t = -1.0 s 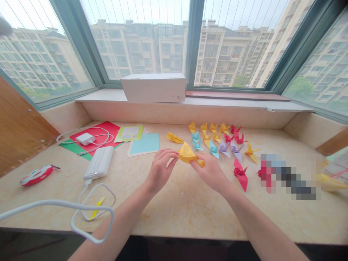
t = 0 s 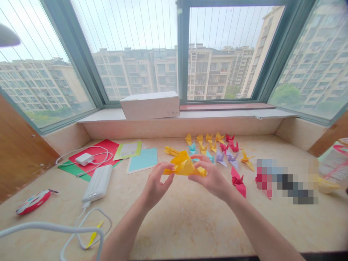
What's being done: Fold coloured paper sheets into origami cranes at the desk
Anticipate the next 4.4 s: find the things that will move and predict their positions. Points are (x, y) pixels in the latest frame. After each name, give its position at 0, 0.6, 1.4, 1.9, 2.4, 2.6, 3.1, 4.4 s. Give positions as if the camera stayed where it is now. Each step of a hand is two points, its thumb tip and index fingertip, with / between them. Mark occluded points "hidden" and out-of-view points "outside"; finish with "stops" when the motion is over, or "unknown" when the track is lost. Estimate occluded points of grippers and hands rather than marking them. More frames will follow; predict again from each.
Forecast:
yellow origami paper (crane / creased sheet): (183, 165) (170, 194) (182, 227) (184, 216) (183, 214) (184, 215) (179, 216) (180, 201)
left hand: (171, 173)/(174, 168) (159, 212)/(164, 214) (169, 213)/(174, 217) (177, 213)/(183, 200) (176, 213)/(177, 193) (175, 211)/(174, 192) (191, 220)/(195, 199) (181, 147)/(178, 143)
right hand: (189, 176)/(193, 174) (182, 202)/(180, 204) (194, 236)/(195, 241) (193, 237)/(182, 213) (181, 247)/(182, 204) (187, 244)/(184, 212) (197, 239)/(192, 229) (212, 180)/(208, 184)

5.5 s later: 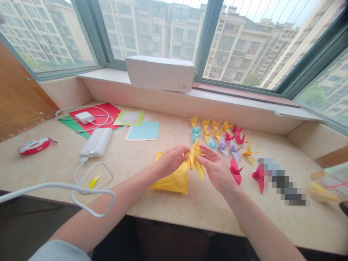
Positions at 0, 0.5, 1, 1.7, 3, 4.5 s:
left hand: (188, 156)/(189, 157) (195, 164)/(193, 161) (189, 161)/(195, 158) (187, 152)/(191, 156) (192, 157)/(191, 157) (190, 158)/(189, 146)
right hand: (198, 158)/(199, 147) (201, 155)/(200, 148) (194, 160)/(186, 157) (204, 155)/(200, 142) (191, 165)/(194, 151) (207, 150)/(201, 146)

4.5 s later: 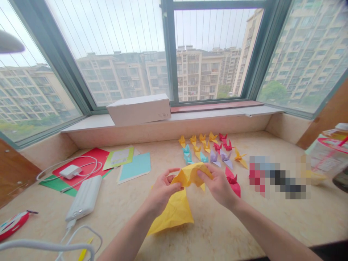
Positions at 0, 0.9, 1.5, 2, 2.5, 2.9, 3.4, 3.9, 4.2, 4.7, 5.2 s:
yellow origami paper (crane / creased sheet): (190, 175) (187, 171) (187, 173) (188, 170) (186, 169) (184, 167) (182, 166) (181, 165) (181, 162) (177, 174) (169, 216)
left hand: (185, 185)/(182, 172) (170, 175)/(166, 160) (174, 171)/(171, 163) (177, 176)/(174, 161) (173, 174)/(168, 159) (171, 172)/(166, 157) (171, 171)/(165, 156) (170, 172)/(165, 156) (170, 172)/(163, 156) (167, 179)/(159, 162) (160, 211)/(162, 196)
right hand: (198, 171)/(193, 168) (199, 170)/(195, 166) (206, 163)/(198, 159) (203, 166)/(209, 149) (199, 171)/(194, 170) (196, 182)/(194, 186) (197, 177)/(200, 187) (198, 173)/(200, 179) (199, 168)/(200, 167) (194, 176)/(194, 166) (181, 214)/(181, 184)

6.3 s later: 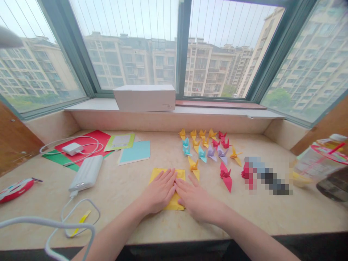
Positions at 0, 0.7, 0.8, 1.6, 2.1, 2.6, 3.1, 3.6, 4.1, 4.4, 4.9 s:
yellow origami crane: (194, 167) (194, 167) (194, 167) (187, 158) (185, 167) (185, 162) (183, 162) (182, 161) (185, 160) (187, 160) (186, 164)
left hand: (174, 188)/(177, 176) (184, 192)/(189, 178) (184, 190)/(189, 176) (186, 163)/(182, 169) (182, 166)/(180, 167) (177, 160)/(177, 162) (171, 155)/(168, 157) (183, 164)/(170, 153) (183, 163)/(184, 159) (183, 163)/(184, 158) (181, 165)/(182, 161)
right hand: (178, 202)/(172, 189) (212, 188)/(204, 185) (212, 189)/(204, 185) (194, 158)/(192, 158) (191, 173)/(186, 174) (195, 169)/(191, 167) (195, 167)/(193, 166) (194, 168)/(191, 166) (195, 168)/(191, 167) (197, 164)/(195, 162) (191, 173)/(187, 162)

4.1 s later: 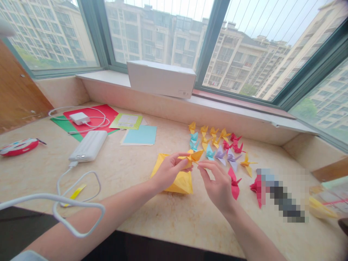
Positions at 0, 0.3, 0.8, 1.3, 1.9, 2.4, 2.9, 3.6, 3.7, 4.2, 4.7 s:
yellow origami crane: (193, 157) (195, 157) (193, 162) (193, 166) (195, 174) (196, 172) (192, 165) (189, 164) (190, 163) (193, 164) (196, 163)
left hand: (191, 160)/(192, 155) (191, 160)/(192, 154) (189, 162)/(190, 158) (196, 171)/(196, 166) (191, 168)/(191, 174) (192, 167)/(192, 172) (193, 161)/(196, 167) (194, 168)/(190, 162) (194, 168)/(192, 163) (193, 168)/(197, 162) (196, 171)/(192, 149)
right hand: (202, 169)/(199, 166) (207, 164)/(205, 162) (197, 173)/(196, 160) (197, 171)/(194, 164) (199, 167)/(198, 161) (203, 166)/(203, 166) (203, 166)/(203, 165) (198, 170)/(196, 164) (198, 170)/(194, 163) (201, 167)/(199, 164) (202, 167)/(202, 165)

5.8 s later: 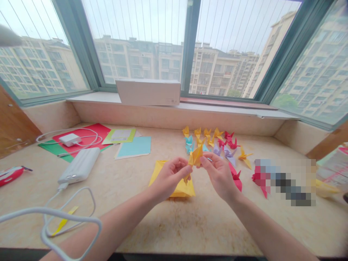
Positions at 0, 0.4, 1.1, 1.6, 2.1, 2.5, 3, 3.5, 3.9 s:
yellow origami crane: (195, 158) (190, 159) (191, 168) (189, 170) (189, 170) (188, 170) (191, 171) (193, 179) (193, 172)
left hand: (194, 167)/(190, 170) (192, 164)/(190, 166) (191, 172)/(192, 164) (188, 167)/(187, 163) (189, 168)/(188, 164) (189, 172)/(188, 168) (185, 170)/(189, 163) (184, 175)/(192, 174) (182, 175)/(190, 172)
right hand: (201, 159)/(197, 159) (197, 164)/(196, 156) (196, 167)/(196, 160) (198, 168)/(197, 166) (199, 168)/(196, 168) (194, 169)/(193, 169) (200, 172)/(195, 170) (203, 178)/(196, 184) (203, 174)/(198, 177)

